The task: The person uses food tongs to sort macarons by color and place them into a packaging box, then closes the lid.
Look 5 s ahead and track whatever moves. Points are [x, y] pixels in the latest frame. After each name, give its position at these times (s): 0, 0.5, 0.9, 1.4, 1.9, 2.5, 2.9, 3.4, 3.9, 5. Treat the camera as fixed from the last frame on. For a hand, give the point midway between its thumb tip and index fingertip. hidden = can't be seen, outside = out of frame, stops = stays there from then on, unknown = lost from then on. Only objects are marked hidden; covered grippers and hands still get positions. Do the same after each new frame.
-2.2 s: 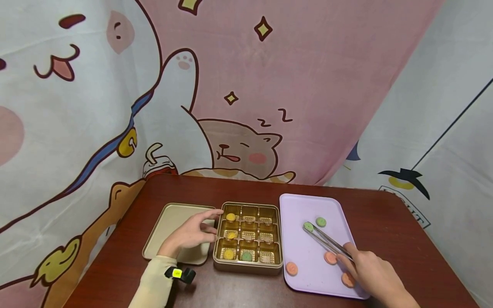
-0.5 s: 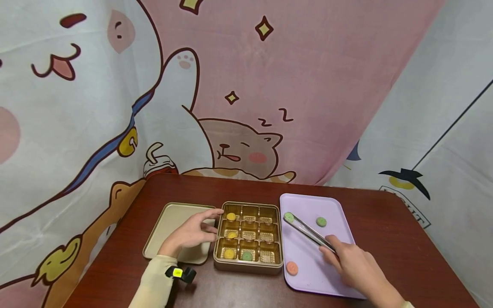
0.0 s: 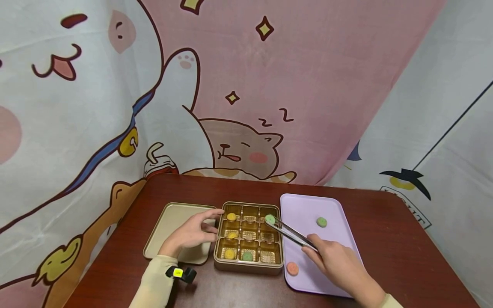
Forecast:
metal food tongs: [294, 235] [278, 238] [278, 238] [277, 237] [280, 235] [301, 228] [312, 231] [315, 232] [326, 233] [341, 238]
green macaron: [270, 219] [254, 225] [253, 226] [250, 236] stops
right hand: [311, 249] [298, 250] [296, 251] [297, 251] [299, 247] [319, 243] [329, 246] [332, 248] [343, 249] [358, 251]

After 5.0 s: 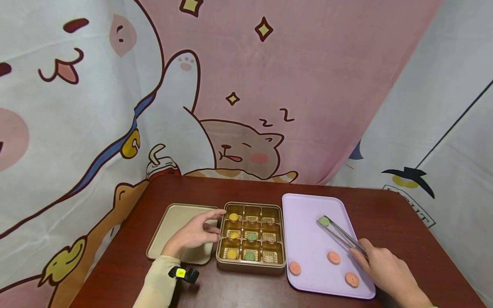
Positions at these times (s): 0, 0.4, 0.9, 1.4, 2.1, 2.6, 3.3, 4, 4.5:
metal food tongs: [344, 238] [344, 238] [343, 237] [342, 234] [325, 228] [305, 224] [281, 222] [279, 221] [283, 223]
green macaron: [324, 221] [324, 221] [323, 219] [322, 216] [305, 211] [282, 208] [259, 209] [251, 219] [251, 219]
right hand: [361, 251] [361, 251] [360, 251] [360, 249] [343, 244] [321, 238] [299, 235] [298, 234] [302, 236]

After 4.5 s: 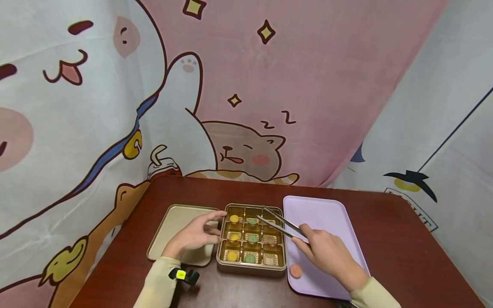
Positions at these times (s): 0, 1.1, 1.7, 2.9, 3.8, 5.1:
metal food tongs: [283, 226] [304, 234] [324, 249] [323, 283] [325, 280] [310, 257]
pink macaron: [296, 271] [296, 271] [296, 271] [296, 269] [298, 266] [283, 244]
right hand: [302, 239] [322, 247] [343, 267] [345, 300] [346, 297] [331, 271]

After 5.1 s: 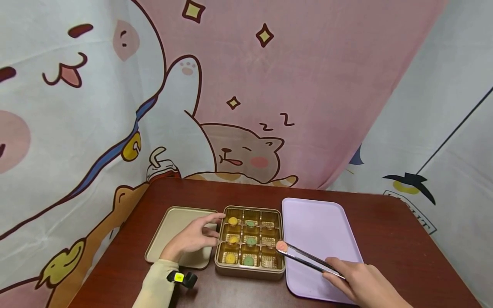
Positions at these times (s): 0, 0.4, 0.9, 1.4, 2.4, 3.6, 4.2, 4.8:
metal food tongs: [309, 260] [300, 264] [301, 263] [304, 262] [337, 265] [360, 278] [358, 276] [348, 266]
pink macaron: [281, 246] [272, 251] [271, 264] stops
pink macaron: [333, 263] [333, 263] [333, 263] [333, 263] [333, 263] [334, 261] [332, 257] [321, 248]
right hand: [329, 274] [320, 275] [322, 275] [325, 275] [358, 284] [383, 300] [379, 298] [368, 283]

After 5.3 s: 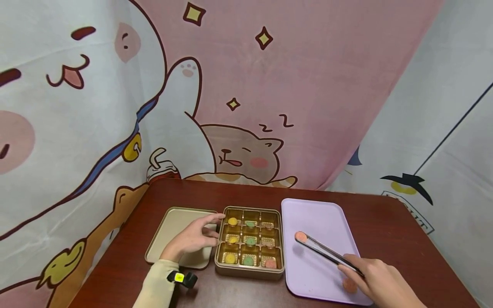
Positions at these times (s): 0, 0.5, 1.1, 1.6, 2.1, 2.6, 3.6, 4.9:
metal food tongs: [327, 252] [302, 245] [297, 243] [297, 244] [303, 247] [315, 253] [365, 280] [376, 292]
pink macaron: [300, 236] [276, 232] [270, 243] stops
right hand: [345, 269] [321, 258] [316, 256] [316, 257] [324, 260] [335, 268] [387, 296] outside

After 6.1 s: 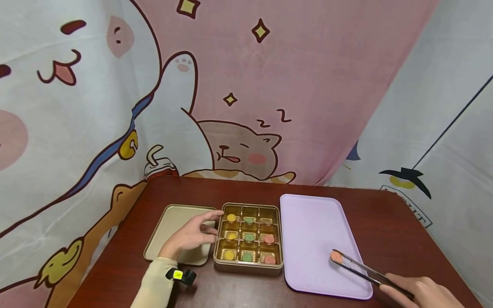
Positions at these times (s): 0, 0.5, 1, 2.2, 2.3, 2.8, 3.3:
metal food tongs: [362, 270] [347, 256] [325, 240] [294, 223] [294, 222] [298, 221] [319, 222]
pink macaron: [337, 257] [323, 242] [301, 226] [265, 221] stops
right hand: [385, 286] [370, 269] [344, 251] [310, 233] [311, 234] [315, 234] [338, 237]

